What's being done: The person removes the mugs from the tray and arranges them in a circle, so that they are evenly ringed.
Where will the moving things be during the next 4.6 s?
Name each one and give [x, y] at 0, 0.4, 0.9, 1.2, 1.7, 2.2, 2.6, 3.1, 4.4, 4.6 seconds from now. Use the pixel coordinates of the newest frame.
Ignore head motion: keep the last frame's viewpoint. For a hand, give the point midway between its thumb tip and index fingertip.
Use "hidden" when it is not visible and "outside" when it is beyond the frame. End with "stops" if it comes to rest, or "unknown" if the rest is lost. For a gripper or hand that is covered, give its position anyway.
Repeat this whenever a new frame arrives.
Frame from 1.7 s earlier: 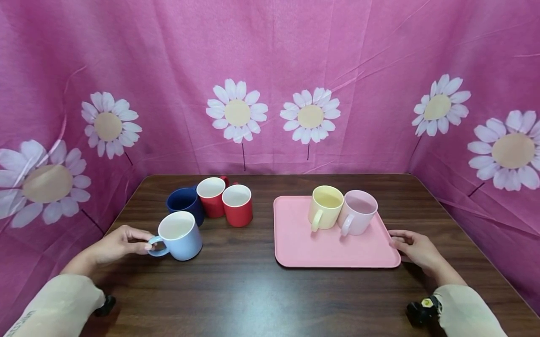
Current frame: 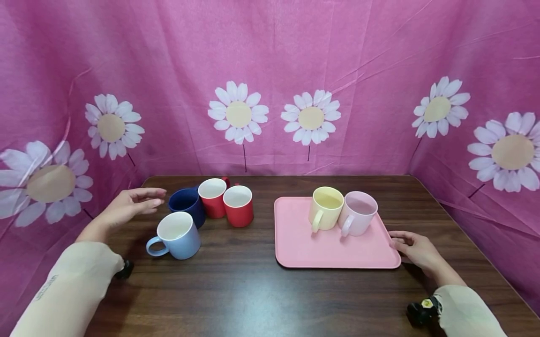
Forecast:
yellow mug: [327, 208] [327, 208] [327, 208] [327, 208] [327, 208] [327, 208] [327, 208] [327, 208] [313, 216] [311, 221]
left hand: [163, 199] [192, 185] [233, 183] [258, 186] [290, 202] [315, 214] [324, 219] [329, 219] [300, 220] [296, 223]

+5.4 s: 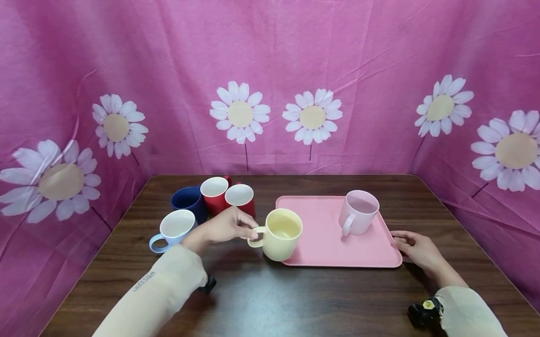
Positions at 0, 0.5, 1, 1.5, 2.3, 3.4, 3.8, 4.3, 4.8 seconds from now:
yellow mug: [282, 235] [260, 246] [239, 252] [217, 252] [204, 246] [209, 253] stops
left hand: [264, 238] [239, 252] [218, 261] [195, 266] [185, 263] [176, 226] [195, 198] [237, 184] [281, 189]

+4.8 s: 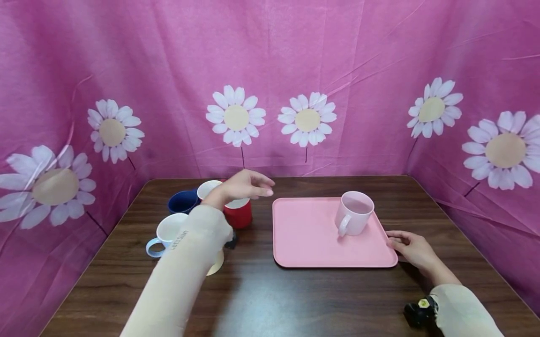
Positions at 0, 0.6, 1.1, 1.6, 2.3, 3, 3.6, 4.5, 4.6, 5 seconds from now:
pink mug: [355, 213] [355, 213] [355, 213] [355, 213] [355, 213] [353, 214] [332, 207] [292, 215] [289, 219] [272, 227]
left hand: [277, 191] [319, 210] [339, 218] [352, 222] [353, 225] [342, 225] [322, 218] [280, 232] [278, 235] [264, 245]

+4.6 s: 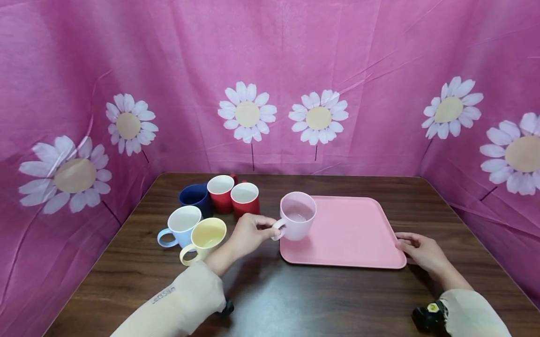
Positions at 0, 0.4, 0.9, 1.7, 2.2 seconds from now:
pink mug: [297, 216] [279, 223] [261, 227] [245, 226] [243, 226]
left hand: [286, 232] [271, 241] [261, 250] [253, 252] [251, 253]

